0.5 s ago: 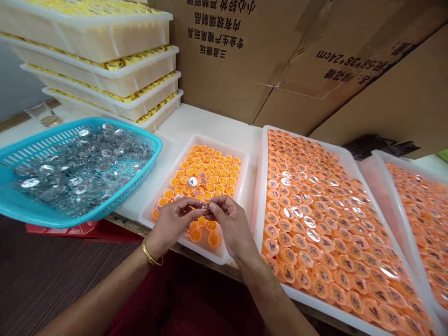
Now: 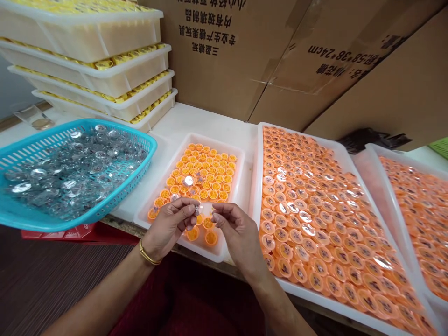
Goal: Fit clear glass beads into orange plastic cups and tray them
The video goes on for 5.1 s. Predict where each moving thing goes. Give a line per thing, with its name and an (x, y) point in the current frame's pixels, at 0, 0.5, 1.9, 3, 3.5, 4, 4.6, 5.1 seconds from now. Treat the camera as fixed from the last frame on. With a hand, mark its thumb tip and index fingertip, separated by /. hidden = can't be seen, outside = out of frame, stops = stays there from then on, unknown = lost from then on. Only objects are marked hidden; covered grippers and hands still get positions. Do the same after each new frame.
orange plastic cup: (211, 238) (209, 238) (211, 222) (223, 225) (220, 223) (216, 220) (212, 217) (218, 213)
clear round glass bead: (206, 209) (189, 206) (199, 217) (215, 227) (217, 221) (214, 220) (211, 217) (217, 212)
left hand: (197, 206)/(199, 204) (190, 205)/(189, 204) (197, 210)/(199, 213) (217, 217)/(211, 228) (216, 214)/(214, 224) (215, 215)/(213, 218) (210, 211)/(211, 209) (215, 211)/(214, 206)
right hand: (215, 213)/(213, 207) (211, 237)/(215, 235) (208, 225)/(211, 216) (215, 226)/(222, 211) (213, 220)/(221, 213) (212, 221)/(217, 213) (209, 225)/(213, 210) (216, 219)/(219, 205)

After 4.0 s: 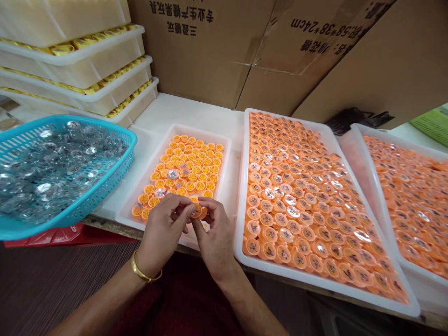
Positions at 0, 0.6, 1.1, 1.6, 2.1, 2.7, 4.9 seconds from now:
orange plastic cup: (196, 211) (191, 208) (197, 203) (195, 203) (202, 204) (207, 202) hidden
left hand: (195, 206)/(195, 209) (190, 202)/(192, 200) (195, 202)/(195, 197) (196, 204)/(195, 209) (204, 209)/(206, 204) (196, 200)/(207, 206) (178, 188)/(178, 194)
right hand: (194, 212)/(199, 204) (189, 216)/(194, 201) (196, 210)/(199, 196) (203, 198)/(203, 190) (209, 198)/(211, 189) (215, 198)/(208, 191) (313, 125)/(317, 136)

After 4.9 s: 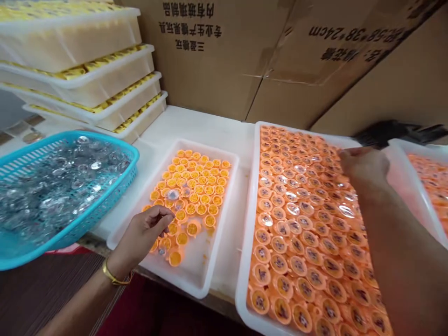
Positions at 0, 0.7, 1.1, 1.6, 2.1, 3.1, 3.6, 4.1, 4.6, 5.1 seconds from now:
orange plastic cup: (193, 228) (191, 228) (190, 240) (206, 238) (196, 237) (193, 250) (184, 246) (181, 242) (183, 241) (188, 247)
clear round glass bead: hidden hidden hidden hidden hidden hidden (154, 216) (155, 216) (168, 229) (186, 247)
left hand: (174, 215)/(175, 220) (172, 230)/(176, 233) (196, 238)/(195, 232) (198, 227)/(203, 225) (194, 231)/(197, 226) (160, 238)/(158, 247) (148, 218)/(150, 218) (147, 216)/(154, 215) (168, 238)/(179, 233) (187, 245)/(195, 231)
right hand: (340, 143)/(345, 156) (194, 229)/(195, 226) (193, 247)/(193, 234) (207, 246)/(206, 240) (190, 244)/(191, 227) (188, 258)/(190, 239) (179, 254)/(180, 236) (175, 250)/(177, 233) (177, 248)/(180, 229) (180, 254)/(181, 236)

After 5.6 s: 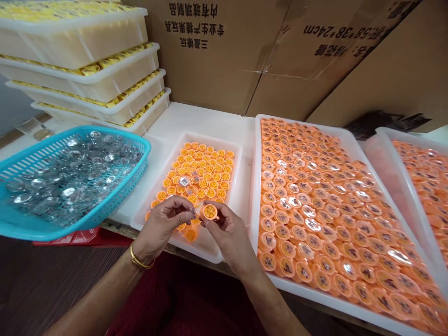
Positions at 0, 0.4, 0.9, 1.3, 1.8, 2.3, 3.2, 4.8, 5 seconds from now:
orange plastic cup: (209, 212) (209, 211) (208, 212) (207, 211) (207, 211) (212, 209) (230, 219) hidden hidden
clear round glass bead: (197, 214) (186, 208) (191, 207) (207, 210) (207, 211) hidden hidden hidden hidden
left hand: (194, 212)/(191, 209) (183, 206)/(183, 200) (187, 206)/(189, 200) (206, 209)/(202, 204) (211, 207)/(205, 205) (212, 208)/(207, 206) (189, 217)/(192, 216) (180, 203)/(186, 199) (175, 208)/(181, 206)
right hand: (204, 217)/(204, 203) (203, 215)/(203, 201) (204, 217)/(203, 202) (204, 216)/(202, 205) (205, 218)/(203, 203) (211, 209)/(210, 200) (230, 213)/(226, 207) unknown

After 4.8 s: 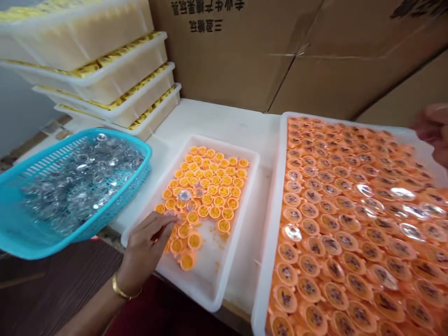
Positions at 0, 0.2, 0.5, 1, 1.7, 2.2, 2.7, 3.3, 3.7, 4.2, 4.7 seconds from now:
orange plastic cup: (195, 241) (195, 241) (195, 241) (192, 239) (198, 249) (199, 247) (194, 247) (192, 247) (191, 249) (193, 245) (196, 246)
clear round glass bead: (176, 217) (175, 220) (172, 218) (174, 217) (189, 248) (189, 244) (186, 240) (190, 247) (191, 250) hidden hidden
left hand: (173, 224)/(182, 219) (168, 230)/(177, 227) (172, 223)/(177, 211) (175, 221)/(177, 211) (191, 262)/(192, 239) (190, 257)/(188, 234) (187, 252)/(188, 230) (194, 257)/(197, 238) (193, 258)/(201, 245) (194, 253)/(204, 235) (194, 247)/(193, 250)

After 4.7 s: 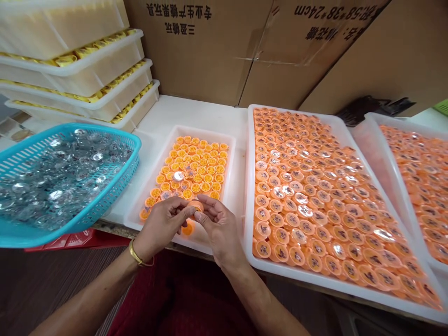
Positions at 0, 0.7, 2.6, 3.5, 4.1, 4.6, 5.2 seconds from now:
orange plastic cup: (186, 229) (186, 229) (186, 229) (187, 226) (196, 219) (185, 241) (192, 216)
left hand: (195, 205)/(193, 212) (201, 206)/(198, 210) (172, 183)/(174, 184) (158, 210)/(163, 213) (194, 212)/(201, 212) (188, 227)/(187, 220) (175, 193)/(176, 197)
right hand: (193, 210)/(197, 196) (199, 205)/(196, 196) (327, 97)/(323, 99) (190, 228)/(191, 224) (190, 222)/(192, 211) (193, 230)/(183, 234) (198, 215)/(195, 213)

